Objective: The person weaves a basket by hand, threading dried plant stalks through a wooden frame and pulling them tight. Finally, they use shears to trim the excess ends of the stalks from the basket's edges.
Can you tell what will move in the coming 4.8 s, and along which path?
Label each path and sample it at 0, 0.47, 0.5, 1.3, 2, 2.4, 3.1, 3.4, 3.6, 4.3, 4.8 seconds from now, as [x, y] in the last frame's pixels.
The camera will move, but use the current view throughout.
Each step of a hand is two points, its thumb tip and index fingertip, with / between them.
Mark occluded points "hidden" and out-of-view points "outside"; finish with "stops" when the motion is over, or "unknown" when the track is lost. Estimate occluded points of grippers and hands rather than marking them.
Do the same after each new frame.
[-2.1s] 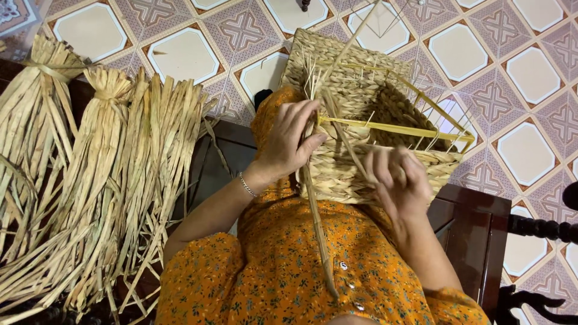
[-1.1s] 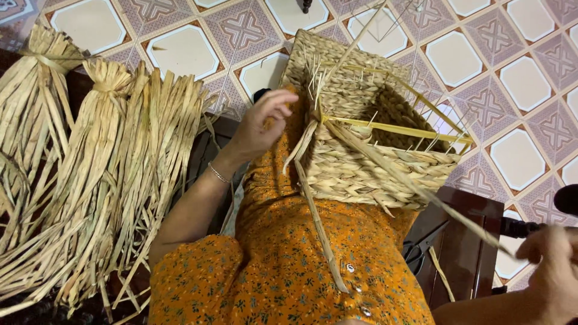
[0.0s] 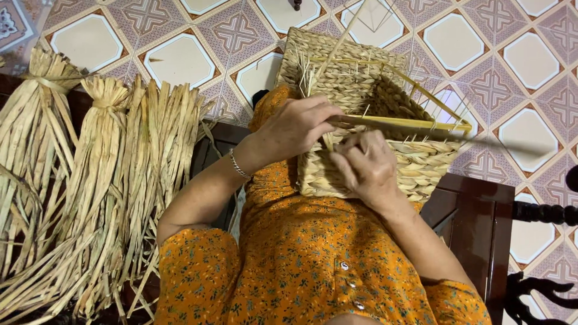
long dried plant stalk: [330, 144] [330, 144] [330, 144] [330, 144] [330, 144] [420, 202] [383, 199] [374, 196] [370, 195] [371, 197] [371, 204]
shorter dried plant stalk: [438, 134] [439, 90] [438, 87] [360, 124] [372, 151] [401, 165] [427, 182] stops
left hand: [333, 128]/[336, 118] [334, 120]/[337, 111] [336, 120]/[338, 112] [332, 126]/[335, 125] [332, 118]/[323, 117] [339, 121]/[332, 122] [347, 131]/[347, 128] [346, 128]/[359, 118] [347, 120]/[355, 119] [345, 132]/[354, 130] [345, 139]/[358, 138]
right hand: [334, 153]/[343, 147] [340, 132]/[342, 126] [340, 133]/[342, 127] [364, 126]/[380, 127] [349, 181]/[370, 179] [429, 215]/[436, 214] [365, 154]/[369, 145] [355, 153]/[359, 138] [352, 156]/[359, 148] [350, 151]/[358, 144] [352, 155]/[356, 149]

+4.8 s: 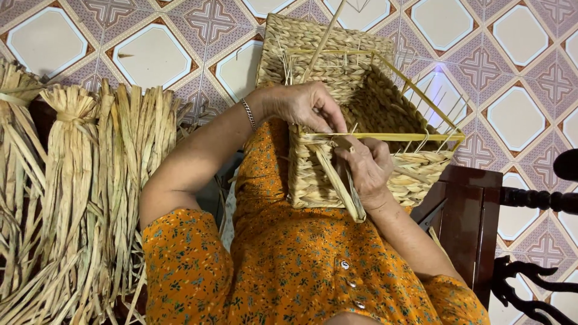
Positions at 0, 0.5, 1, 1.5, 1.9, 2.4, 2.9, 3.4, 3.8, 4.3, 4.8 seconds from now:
long dried plant stalk: [356, 199] [368, 194] [326, 130] [330, 107] [359, 98] [423, 77] [420, 113] [418, 112] [418, 112] [418, 116] [422, 113]
shorter dried plant stalk: [406, 173] [406, 173] [406, 173] [406, 173] [406, 173] [406, 173] [406, 173] [406, 173] [366, 151] [354, 152] [354, 152]
left hand: [330, 136]/[343, 134] [336, 130]/[334, 133] [320, 85]/[314, 94] [318, 55]/[325, 41] [345, 122]/[308, 123] [363, 124]/[357, 129] [362, 120]/[356, 120] [312, 139]/[308, 139] [337, 138]/[338, 133] [342, 143]/[347, 142] [328, 128]/[357, 105]
right hand: [338, 151]/[342, 145] [333, 161]/[347, 155] [331, 165]/[328, 159] [327, 160]/[328, 153] [337, 154]/[339, 157] [341, 151]/[342, 155] [342, 150]/[346, 155] [348, 148]/[349, 152] [375, 158]/[376, 159] [372, 137]/[375, 134] [370, 130]/[377, 130]

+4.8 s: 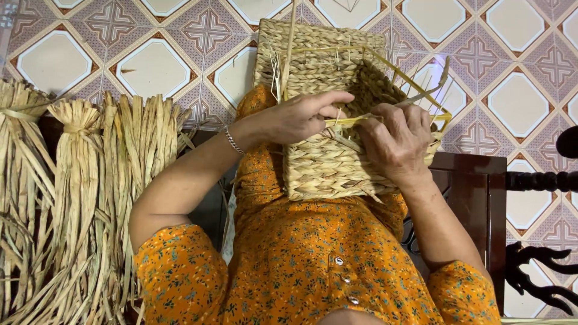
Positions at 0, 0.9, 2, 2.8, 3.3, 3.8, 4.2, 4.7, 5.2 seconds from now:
long dried plant stalk: [411, 100] [424, 97] [382, 170] [192, 66] [188, 138] [201, 193] [215, 215] stops
shorter dried plant stalk: [345, 142] hidden hidden hidden hidden hidden hidden hidden [327, 85]
left hand: [320, 122]/[348, 96] [337, 137]/[339, 112] [334, 126]/[332, 117] [319, 111]/[321, 121] [314, 126]/[323, 135] [314, 142]/[318, 149] [310, 111]/[322, 104] [355, 119]/[371, 106] [324, 77]/[341, 77]
right hand: [362, 121]/[368, 121] [385, 136]/[376, 132] [359, 127]/[363, 121] [362, 133]/[370, 134] [361, 125]/[386, 130] [359, 126]/[386, 127] [347, 123]/[377, 126] [347, 124]/[370, 123] [332, 157]/[323, 141]

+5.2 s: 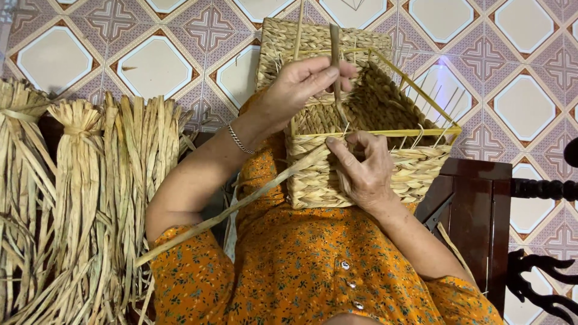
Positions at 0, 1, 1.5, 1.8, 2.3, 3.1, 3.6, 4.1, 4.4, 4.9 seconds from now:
long dried plant stalk: [235, 208] [235, 208] [235, 208] [235, 208] [235, 208] [235, 208] [235, 208] [253, 231] [264, 229] [270, 238]
shorter dried plant stalk: [337, 81] [331, 129] hidden hidden hidden hidden hidden hidden hidden hidden
left hand: [334, 73]/[351, 74] [320, 127]/[326, 128] [323, 135]/[324, 140] [324, 138]/[325, 136] [325, 140]/[325, 140] [325, 140]/[324, 137] [326, 139]/[328, 142] [326, 143]/[329, 135] [337, 145]/[331, 139] [329, 133]/[330, 132]
right hand: [337, 155]/[330, 138] [336, 160]/[331, 142] [336, 159]/[332, 144] [337, 160]/[333, 145] [337, 158]/[334, 146] [337, 159]/[332, 146] [338, 159]/[334, 147] [343, 154]/[345, 146] [343, 151]/[350, 144] [344, 151]/[345, 143]

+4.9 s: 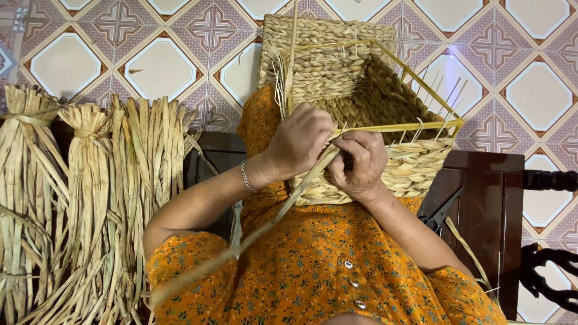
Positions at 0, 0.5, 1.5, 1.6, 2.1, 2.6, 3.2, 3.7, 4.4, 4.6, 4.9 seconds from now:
long dried plant stalk: [257, 235] [259, 229] [257, 231] [258, 229] [262, 238] [273, 236] [341, 169] [470, 202] [357, 207] [243, 227] [266, 201]
left hand: [328, 131]/[328, 130] [331, 141]/[335, 130] [330, 126]/[326, 124] [327, 132]/[330, 128] [330, 156]/[325, 154] [323, 154]/[328, 108] [343, 129]/[337, 130] [320, 127]/[320, 146] [322, 164]/[320, 143] [333, 162]/[329, 136] [328, 145]/[324, 132]
right hand: [343, 149]/[343, 140] [344, 146]/[348, 138] [347, 146]/[347, 137] [346, 146]/[347, 137] [344, 150]/[344, 141] [347, 146]/[352, 144] [345, 143]/[353, 135] [366, 135]/[366, 135] [345, 136]/[347, 136] [331, 140]/[336, 134] [463, 168]/[465, 164]

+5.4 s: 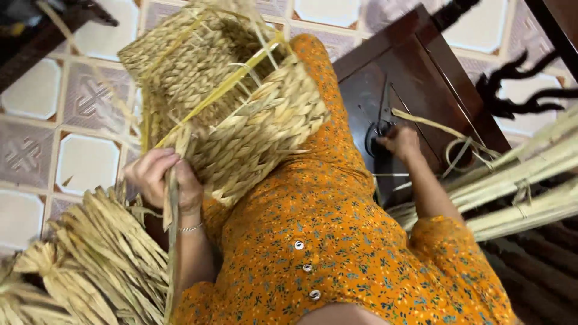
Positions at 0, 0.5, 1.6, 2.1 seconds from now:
woven basket with yellow frame: [233, 104] [218, 109] stops
long dried plant stalk: [172, 230] [180, 255] [192, 258] [190, 252]
black-handled shears: [380, 125] [383, 122] [264, 127] [254, 123]
left hand: [179, 158]/[172, 156] [194, 149]/[179, 150] [198, 155]/[192, 155] [198, 155]/[192, 151]
right hand: [381, 139]/[387, 135] [380, 133]/[391, 125] [286, 159]/[269, 112] [280, 152]/[256, 105]

